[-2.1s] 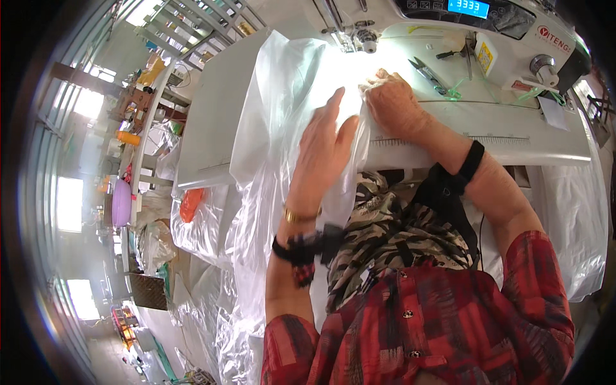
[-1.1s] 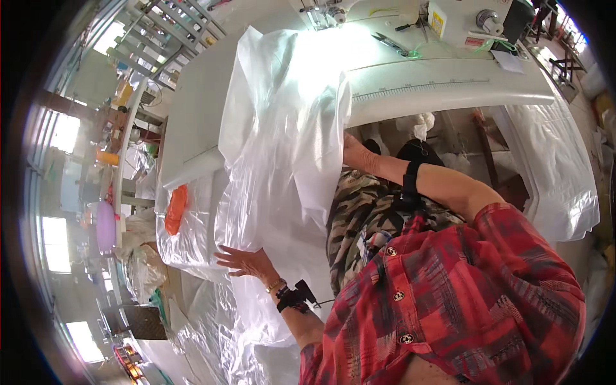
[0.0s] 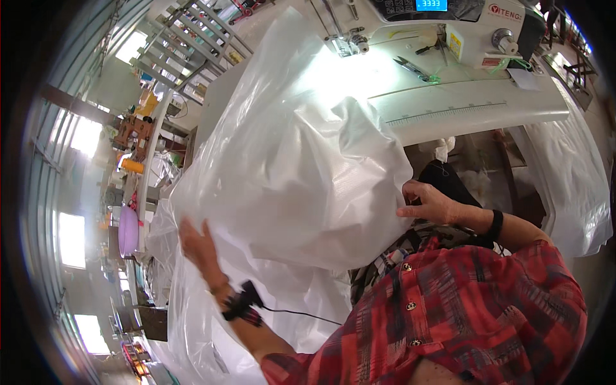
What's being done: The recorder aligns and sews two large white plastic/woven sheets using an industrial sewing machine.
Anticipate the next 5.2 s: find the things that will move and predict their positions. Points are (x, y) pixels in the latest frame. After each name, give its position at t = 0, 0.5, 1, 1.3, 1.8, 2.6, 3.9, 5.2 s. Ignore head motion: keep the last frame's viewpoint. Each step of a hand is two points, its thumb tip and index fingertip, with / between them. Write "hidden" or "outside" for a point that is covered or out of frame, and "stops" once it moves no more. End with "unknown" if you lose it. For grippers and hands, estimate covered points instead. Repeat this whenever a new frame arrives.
white woven sheet: (322, 168) (323, 180) (313, 201) (319, 197) (319, 197) (319, 197) (351, 180) (339, 187)
translucent plastic sheet: (255, 164) (248, 185) (252, 200) (259, 201) (273, 174) (268, 162) (309, 193) (301, 201)
left hand: (201, 223)/(184, 216) (315, 246)/(313, 234) (286, 293)/(276, 291) (278, 247)/(270, 247) (245, 184)/(245, 188) (230, 163)/(223, 178) (367, 213)/(359, 203) (398, 213)/(397, 209)
right hand: (399, 213)/(401, 203) (383, 207)/(389, 210) (408, 229)/(407, 226) (385, 184)/(385, 164) (342, 115)/(338, 114) (324, 98)/(314, 110) (377, 293)/(383, 275) (411, 242)/(411, 235)

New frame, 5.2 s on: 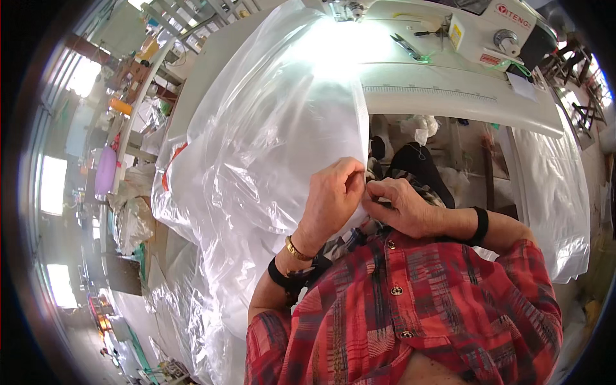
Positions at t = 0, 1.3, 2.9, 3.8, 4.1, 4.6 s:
white woven sheet: (303, 135) (265, 138) (288, 58) (286, 142) (294, 130) (265, 137)
translucent plastic sheet: (265, 144) (237, 149) (259, 78) (247, 124) (247, 124) (233, 105)
left hand: (359, 173)/(359, 169) (339, 185)/(338, 180) (342, 71)/(340, 75) (285, 223)/(267, 218) (291, 216)/(299, 215) (175, 209)/(177, 212)
right hand: (368, 207)/(370, 201) (360, 81)/(350, 78) (353, 71)/(359, 72) (364, 139)/(363, 131) (342, 133)/(336, 125) (354, 145)/(341, 170)

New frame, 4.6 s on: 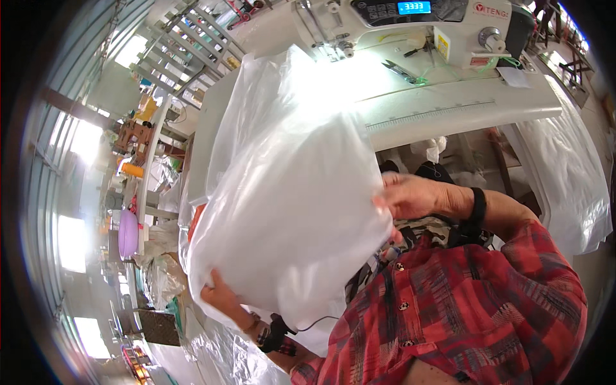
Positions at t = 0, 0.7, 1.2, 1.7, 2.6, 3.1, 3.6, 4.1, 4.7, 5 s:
white woven sheet: (298, 202) (314, 208) (314, 208) (314, 208) (314, 208) (314, 208) (299, 212) (294, 244) (287, 224) (274, 247)
translucent plastic sheet: (255, 168) (271, 186) (264, 177) (281, 188) (283, 206) (287, 197) (286, 206) (286, 213) (279, 207) (276, 219)
left hand: (212, 267)/(214, 269) (293, 229)/(280, 220) (199, 205)/(205, 214) (208, 167)/(207, 159) (353, 201)/(351, 195) (342, 203)/(344, 207) (366, 207)/(364, 208) (370, 216)/(370, 214) (351, 218)/(352, 215) (359, 228)/(360, 222)
right hand: (380, 189)/(372, 214) (349, 136)/(344, 138) (328, 118)/(319, 122) (361, 272)/(355, 275) (361, 218)/(369, 220) (358, 217)/(365, 223) (383, 212)/(388, 213) (386, 263)/(392, 256) (343, 219)/(337, 215) (385, 192)/(377, 185)

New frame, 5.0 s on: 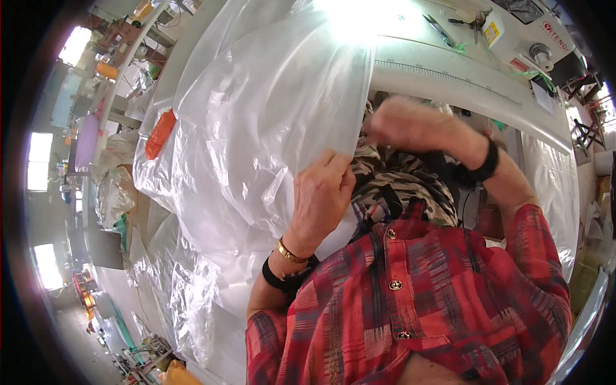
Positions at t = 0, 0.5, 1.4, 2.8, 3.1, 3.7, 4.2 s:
white woven sheet: (274, 125) (284, 106) (302, 56) (291, 67) (267, 84) stops
translucent plastic sheet: (250, 130) (255, 110) (272, 54) (248, 65) (226, 87) (244, 91) (253, 88)
left hand: (346, 168)/(349, 161) (339, 171)/(340, 147) (366, 77)/(370, 79) (302, 159)/(306, 149) (273, 171)/(279, 165) (338, 101)/(340, 92) (372, 112)/(363, 109)
right hand: (381, 139)/(373, 129) (368, 54)/(366, 49) (375, 44)/(382, 40) (358, 128)/(354, 131) (344, 127)/(339, 130) (371, 131)/(362, 129) (375, 130)/(366, 128)

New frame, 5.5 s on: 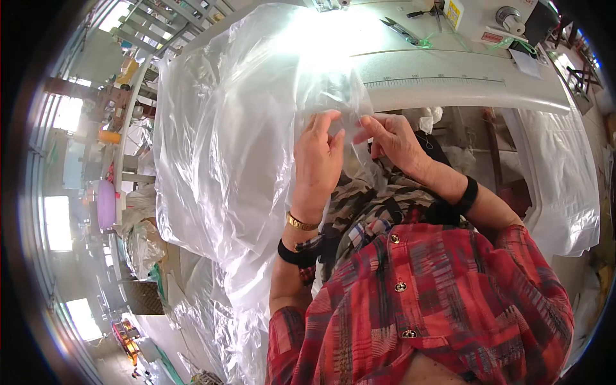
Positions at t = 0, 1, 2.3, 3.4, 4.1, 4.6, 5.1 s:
white woven sheet: (250, 140) (250, 140) (244, 120) (247, 107) (254, 109) (254, 112) (247, 112)
translucent plastic sheet: (231, 154) (227, 149) (222, 132) (231, 113) (233, 113) (233, 118) (223, 121)
left hand: (340, 134)/(337, 118) (339, 114)/(340, 107) (344, 95)/(344, 92) (348, 91)/(344, 89) (350, 102)/(350, 93) stops
right hand: (360, 123)/(357, 127) (348, 115)/(339, 121) (353, 93)/(349, 82) (315, 148)/(308, 123) (359, 189)/(360, 181) (366, 121)/(365, 109) (351, 147)/(352, 150)

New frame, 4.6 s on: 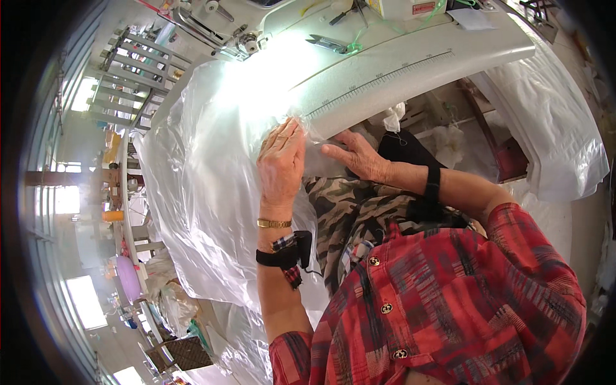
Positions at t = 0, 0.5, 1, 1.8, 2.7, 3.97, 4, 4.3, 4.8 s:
white woven sheet: (221, 173) (217, 174) (216, 173) (218, 186) (235, 200) (227, 198) (228, 197) (227, 186) (219, 174)
translucent plastic sheet: (202, 188) (198, 190) (197, 191) (203, 203) (219, 216) (215, 215) (215, 214) (212, 204) (207, 192)
left hand: (302, 136)/(300, 127) (301, 135)/(299, 126) (301, 138)/(300, 127) (307, 156)/(300, 141) (315, 159)/(330, 156) (324, 159)/(329, 151) (324, 158)/(331, 151) (305, 149)/(310, 138) (276, 107)/(283, 100)
right hand: (325, 147)/(324, 132) (323, 174)/(326, 174) (327, 189)/(323, 158) (349, 189)/(329, 164) (353, 187)/(333, 161) (319, 135)/(301, 120) (320, 134)/(300, 117) (307, 123)/(293, 109) (289, 92)/(291, 86)

